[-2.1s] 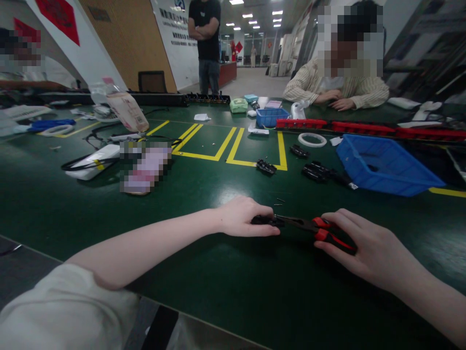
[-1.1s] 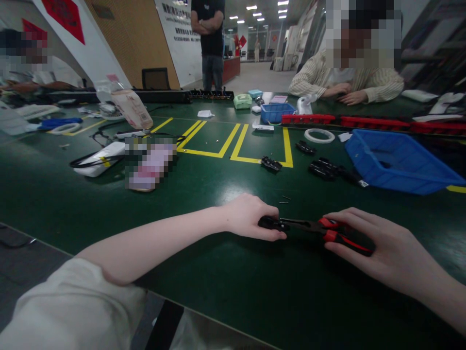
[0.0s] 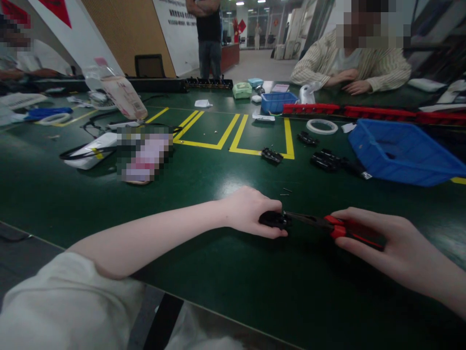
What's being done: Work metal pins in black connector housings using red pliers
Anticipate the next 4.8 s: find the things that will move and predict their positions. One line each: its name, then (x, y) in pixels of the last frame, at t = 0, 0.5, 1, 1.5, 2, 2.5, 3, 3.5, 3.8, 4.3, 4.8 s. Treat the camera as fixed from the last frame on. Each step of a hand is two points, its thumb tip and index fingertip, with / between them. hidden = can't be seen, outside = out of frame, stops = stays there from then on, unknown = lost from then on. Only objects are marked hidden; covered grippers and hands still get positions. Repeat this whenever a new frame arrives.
red and black pliers: (333, 227) (332, 221) (331, 223) (330, 225) (330, 225) (327, 226) (325, 227) (324, 227) (324, 227) (324, 229) (319, 225)
left hand: (285, 236)/(271, 221) (284, 234)/(275, 218) (285, 236)/(275, 218) (284, 236)/(281, 217) (285, 240)/(278, 219) (282, 245)/(272, 220) (281, 239)/(274, 219) (273, 230)/(271, 221) (273, 231)/(271, 222) (272, 232)/(272, 223) (271, 235)/(269, 226)
right hand: (330, 235)/(326, 225) (333, 233)/(330, 214) (331, 238)/(329, 217) (331, 239)/(327, 220) (333, 240)/(331, 217) (330, 240)/(329, 215) (323, 237)/(319, 223) (323, 239)/(322, 217) (324, 239)/(321, 218) (324, 240)/(319, 224) (327, 234)/(318, 211)

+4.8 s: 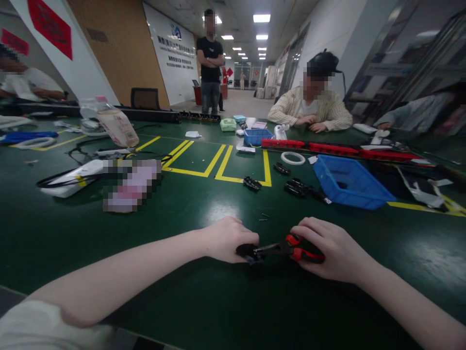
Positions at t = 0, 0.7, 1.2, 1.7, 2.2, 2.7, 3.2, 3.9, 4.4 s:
left hand: (252, 261)/(250, 252) (251, 258)/(246, 252) (262, 269)/(249, 248) (263, 267)/(247, 248) (263, 267)/(247, 247) (264, 266)/(248, 247) (263, 265)/(248, 245) (264, 263)/(248, 245) (264, 261)/(248, 245)
right hand: (299, 257)/(290, 235) (301, 261)/(290, 244) (309, 258)/(300, 241) (307, 260)/(297, 238) (305, 262)/(297, 243) (302, 263)/(297, 246) (296, 262)/(294, 246) stops

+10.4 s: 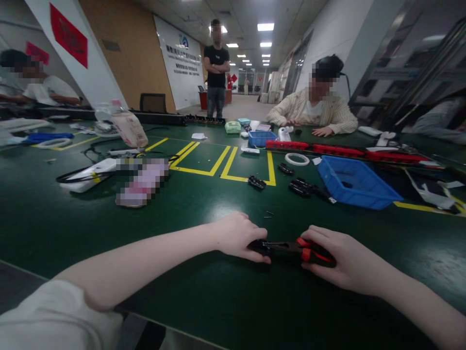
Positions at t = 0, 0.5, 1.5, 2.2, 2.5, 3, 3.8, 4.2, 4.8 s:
red and black pliers: (301, 249) (301, 249) (301, 249) (295, 249) (294, 245) stops
left hand: (266, 265)/(254, 244) (266, 265)/(254, 244) (267, 267)/(256, 245) (262, 257)/(255, 242) stops
right hand: (304, 265)/(300, 250) (304, 265)/(298, 250) (304, 266)/(298, 250) (298, 261)/(293, 243) (301, 255)/(294, 233) (304, 248)/(290, 234) (300, 244)/(294, 239) (300, 243)/(293, 234) (303, 244)/(298, 242)

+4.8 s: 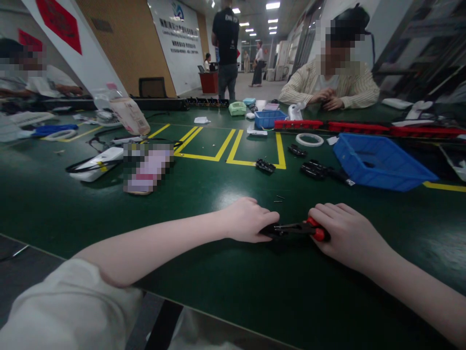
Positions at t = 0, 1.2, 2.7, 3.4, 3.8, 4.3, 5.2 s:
right hand: (318, 229)/(311, 227) (312, 230)/(311, 228) (312, 232)/(311, 230) (313, 234)/(317, 236) (313, 235)/(314, 237) (315, 236)/(318, 238) (316, 235)/(314, 234)

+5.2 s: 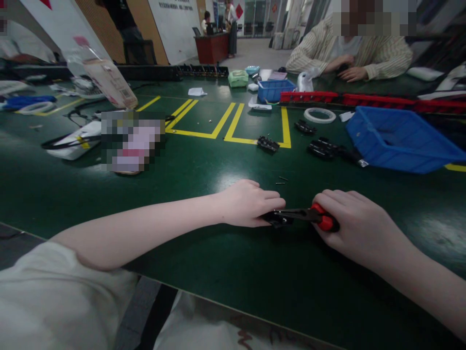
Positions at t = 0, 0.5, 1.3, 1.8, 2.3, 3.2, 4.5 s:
left hand: (272, 221)/(274, 210) (271, 221)/(288, 204) (274, 224)/(279, 210) (276, 225)/(271, 213) (273, 222)/(274, 211) (272, 223)/(271, 212) (278, 235)/(273, 218)
right hand: (321, 219)/(318, 218) (323, 217)/(322, 217) (325, 216)/(321, 213) (325, 216)/(321, 214) (319, 214)/(315, 206) (305, 218)/(312, 207) (304, 222)/(314, 211)

